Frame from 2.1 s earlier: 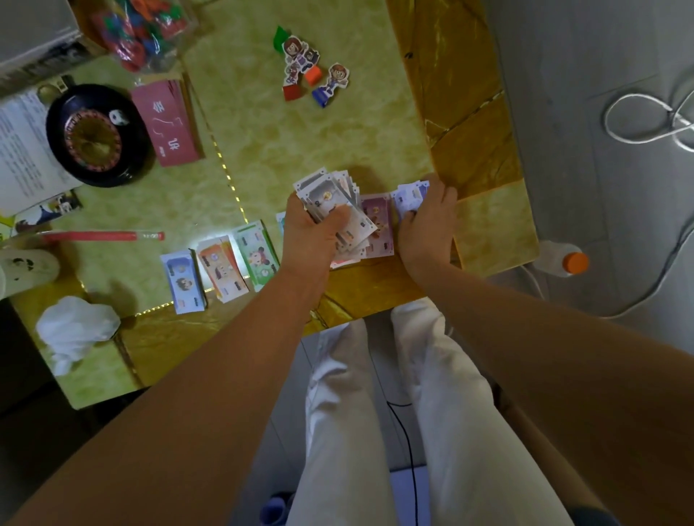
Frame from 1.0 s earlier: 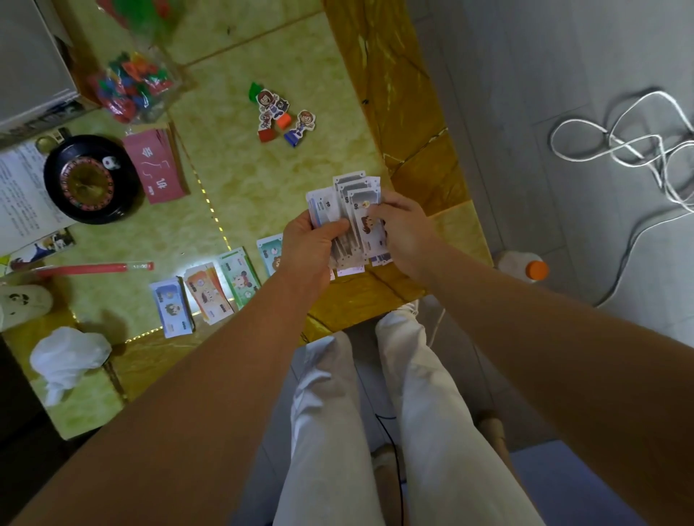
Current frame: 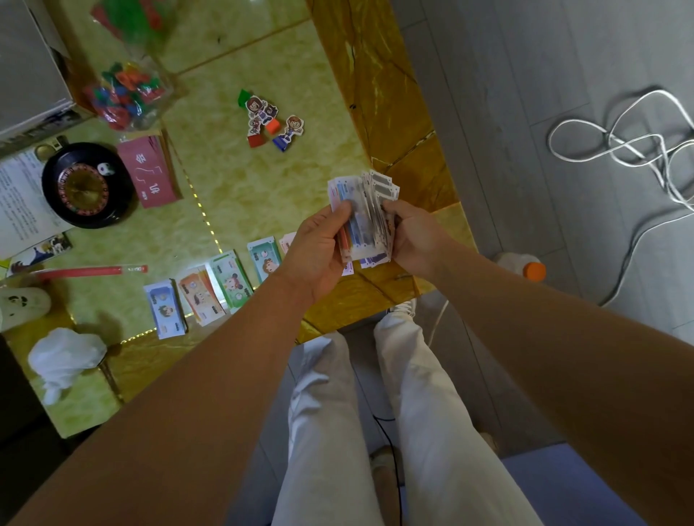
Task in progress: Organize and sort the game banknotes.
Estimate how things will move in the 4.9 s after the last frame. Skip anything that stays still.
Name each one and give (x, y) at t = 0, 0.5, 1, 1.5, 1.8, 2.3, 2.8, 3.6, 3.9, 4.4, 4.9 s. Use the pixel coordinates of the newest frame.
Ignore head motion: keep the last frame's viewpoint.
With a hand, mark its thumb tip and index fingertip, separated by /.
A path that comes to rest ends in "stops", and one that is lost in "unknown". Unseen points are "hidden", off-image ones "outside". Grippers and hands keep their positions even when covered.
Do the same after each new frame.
stack of mixed banknotes: (360, 217) (365, 213) (359, 205) (357, 201) (359, 205) (348, 195) (348, 161) (360, 142) (356, 132) (376, 155) (377, 156)
bunch of grey banknotes: hidden hidden (378, 195) (386, 197) (383, 196) (395, 175) (376, 170) (396, 141) (406, 121) (398, 139) (412, 122)
left hand: (349, 209)/(367, 204) (356, 205)/(375, 203) (348, 198)/(360, 215) (354, 198)/(355, 204) (370, 202)/(374, 203) (354, 201)/(363, 196) (347, 171)/(360, 151) (356, 166)/(377, 103) (351, 151)/(363, 91) (364, 167)/(364, 107) (369, 168)/(378, 122)
right hand: (381, 207)/(358, 206) (381, 204)/(358, 202) (379, 199)/(365, 197) (391, 199)/(375, 196) (385, 201)/(370, 196) (409, 184)/(399, 172) (394, 173)/(383, 166) (386, 151)/(374, 134) (394, 118)/(388, 120) (391, 139)/(385, 139) (404, 132)/(398, 110)

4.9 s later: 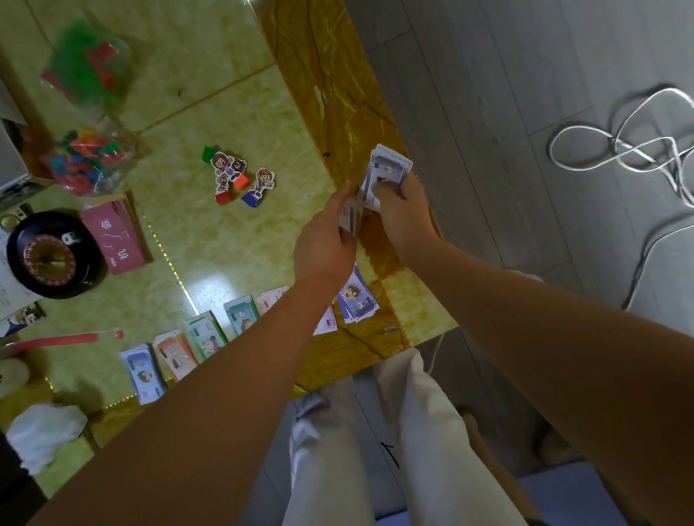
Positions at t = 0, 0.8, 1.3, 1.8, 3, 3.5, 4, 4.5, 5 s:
stack of mixed banknotes: (350, 215) (313, 307) (306, 303) (279, 319) (82, 413) (103, 403) (144, 402) (136, 391) (156, 386)
bunch of grey banknotes: (386, 176) (385, 267) (383, 259) (388, 269) stops
blue banknote: hidden hidden (303, 301) (291, 315) (136, 375) (130, 375) stops
orange banknote: hidden hidden hidden hidden (90, 408) (109, 398) (173, 366) (174, 355) (174, 355)
green banknote: hidden hidden hidden hidden hidden hidden (146, 401) (140, 388) (205, 347)
left hand: (342, 229)/(349, 178) (312, 306)/(289, 283) (308, 300)/(295, 278) (281, 318)/(272, 296) (83, 417)/(89, 404) (110, 403)/(111, 391) (147, 403)/(148, 395) (141, 388)/(138, 381) (162, 381)/(158, 373)
right hand: (379, 186)/(371, 162) (392, 276)/(397, 257) (391, 274)/(404, 247) (282, 291)/(301, 306) (141, 374)/(136, 378) (115, 387)/(117, 393) (181, 366)/(187, 364) (161, 352)/(176, 350) (210, 337)/(207, 346)

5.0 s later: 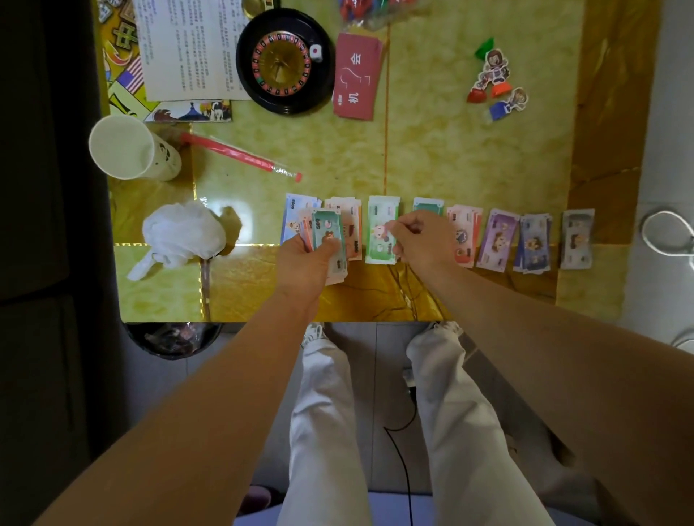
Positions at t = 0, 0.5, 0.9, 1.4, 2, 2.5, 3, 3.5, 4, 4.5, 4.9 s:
stack of mixed banknotes: (326, 243) (362, 237) (375, 240) (402, 239) (421, 242) (453, 242) (464, 242) (492, 243) (496, 243) (543, 239) (541, 238)
teal banknote: (329, 241) (366, 235) (425, 233) (427, 221) stops
red banknote: hidden hidden (377, 240) (409, 239) (457, 234) (463, 228) stops
purple banknote: hidden hidden hidden hidden (422, 242) (453, 243) (495, 241) (499, 234) stops
indigo banknote: hidden hidden hidden hidden hidden hidden (462, 240) (495, 244) (525, 246) hidden hidden
grey banknote: hidden hidden hidden hidden hidden hidden hidden hidden (491, 243) (550, 244) (563, 244)
blue banknote: hidden hidden hidden hidden hidden hidden hidden hidden hidden (558, 222) (555, 236)
left hand: (336, 241)/(334, 231) (374, 234)/(370, 225) (376, 241)/(383, 231) (413, 243)/(411, 231) (427, 247)/(431, 242) (461, 249)/(465, 241) (470, 241)/(470, 235) (508, 245)/(501, 239) (503, 243)/(499, 238) (545, 241)/(561, 245) (546, 235)/(544, 234)
right hand: (390, 223)/(393, 228) (370, 226)/(375, 234) (430, 226)/(440, 232) (416, 229)/(420, 236) (465, 225)/(473, 227) (465, 237)/(459, 244) (513, 234)/(517, 237) (510, 238)/(505, 248) (540, 239)/(547, 244) (566, 234)/(566, 244) (585, 234)/(587, 249)

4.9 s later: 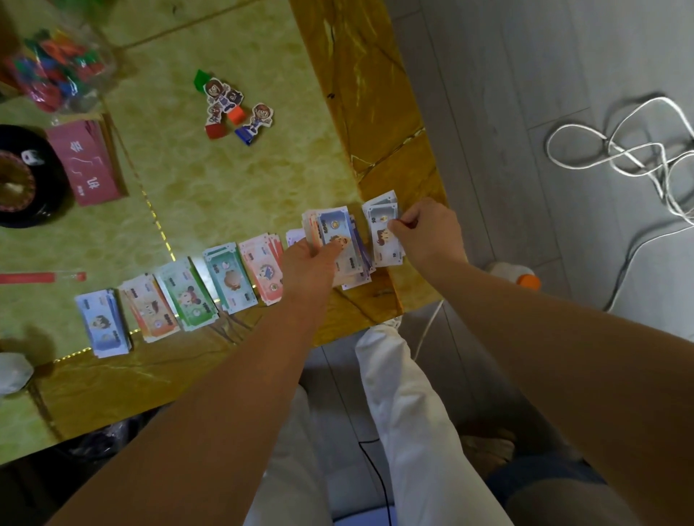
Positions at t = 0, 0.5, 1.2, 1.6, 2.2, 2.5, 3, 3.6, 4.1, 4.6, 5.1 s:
stack of mixed banknotes: (337, 245) (275, 256) (31, 374) (38, 362) (66, 357) (81, 352) (113, 336) (157, 316) (185, 305) (209, 294) (213, 295)
blue banknote: (339, 242) (299, 241) (93, 328) (98, 319) stops
orange banknote: hidden (269, 247) (44, 370) (53, 355) (144, 318) (145, 308) stops
green banknote: hidden hidden hidden hidden (67, 357) (85, 352) (168, 304) (180, 283) stops
teal banknote: hidden hidden hidden hidden hidden hidden (118, 338) (172, 314) (231, 280) (217, 270) (217, 270)
red banknote: hidden hidden hidden hidden hidden hidden hidden hidden (192, 302) (227, 285) (266, 269)
left hand: (340, 241)/(340, 239) (282, 255)/(288, 249) (39, 370)/(34, 365) (47, 357)/(41, 349) (80, 356)/(67, 346) (97, 351)/(84, 343) (125, 334)/(120, 327) (168, 312)/(164, 302) (196, 307)/(198, 298) (219, 296)/(218, 290) (223, 296)/(220, 293)
right hand: (393, 218)/(404, 232) (295, 237)/(311, 246) (102, 323)/(97, 320) (80, 314)/(97, 309) (142, 309)/(152, 308) (135, 299)/(146, 292) (171, 290)/(177, 291) (170, 296)/(176, 299) (231, 265)/(239, 263) (234, 280)/(240, 281) (263, 254)/(276, 255)

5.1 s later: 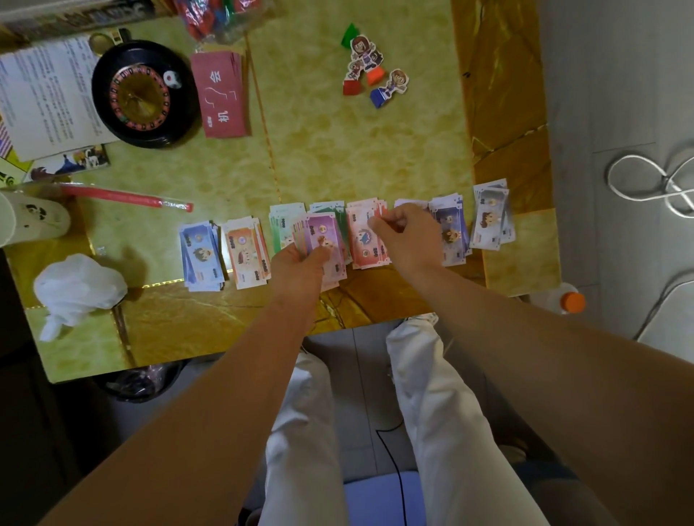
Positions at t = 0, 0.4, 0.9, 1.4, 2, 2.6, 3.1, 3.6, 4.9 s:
stack of mixed banknotes: (322, 247) (364, 240) (371, 237) (397, 247) (408, 238) (452, 222) (432, 218) (201, 274) (183, 284)
purple banknote: (325, 246) (377, 240) (409, 233) (407, 220) stops
indigo banknote: hidden hidden (371, 236) (404, 245) (439, 229) hidden hidden (445, 226) (445, 226)
grey banknote: hidden hidden hidden hidden (411, 236) (486, 219) stops
blue banknote: hidden hidden hidden hidden hidden (459, 219) (447, 216) (247, 252) (194, 256)
orange banknote: hidden hidden hidden hidden hidden hidden (429, 205) (193, 278) (233, 258)
left hand: (329, 251)/(331, 247) (368, 244)/(373, 239) (369, 245)/(370, 246) (400, 249)/(404, 253) (415, 244)/(415, 238) (451, 224)/(445, 218) (438, 223)/(439, 215) (209, 284)/(209, 269) (194, 286)/(197, 272)
right hand: (372, 217)/(381, 222) (386, 231)/(388, 238) (418, 224)/(427, 220) (413, 245)/(427, 255) (444, 214)/(455, 220) (500, 212)/(498, 224) (443, 216)/(446, 219) (262, 250)/(275, 260) (245, 246)/(256, 248)

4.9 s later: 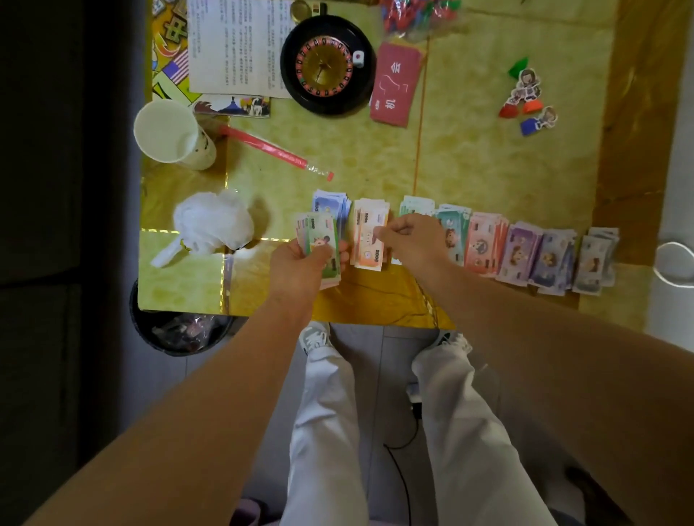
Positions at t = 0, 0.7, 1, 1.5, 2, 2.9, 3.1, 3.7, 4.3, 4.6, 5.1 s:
stack of mixed banknotes: (319, 245) (367, 238) (373, 233) (408, 237) (408, 241) (438, 242) (438, 245) (475, 247) (485, 248) (479, 243) (460, 246)
green banknote: (322, 244) (409, 235) (428, 219) stops
teal banknote: hidden (374, 237) (383, 233) (445, 242) (459, 243) (482, 217) stops
red banknote: hidden hidden hidden (447, 230) (445, 238) (503, 240) (519, 247) (570, 232) stops
purple banknote: hidden hidden hidden hidden hidden (440, 240) (439, 243) (488, 251) (513, 257) (538, 287) (504, 252)
left hand: (329, 250)/(335, 237) (370, 241)/(377, 233) (378, 237)/(379, 228) (414, 238)/(422, 233) (414, 238)/(414, 236) (443, 242)/(456, 245) (445, 242)/(448, 247) (480, 250)/(490, 251) (485, 250)/(493, 249) (480, 243)/(488, 243) (456, 248)/(480, 221)
right hand: (373, 227)/(383, 232) (419, 227)/(421, 237) (422, 221)/(435, 239) (447, 235)/(448, 242) (465, 235)/(463, 237) (472, 245)/(477, 250) (491, 250)/(492, 255) (500, 243)/(498, 251) (528, 250)/(524, 260) (543, 271)/(553, 282) (518, 246)/(520, 244)

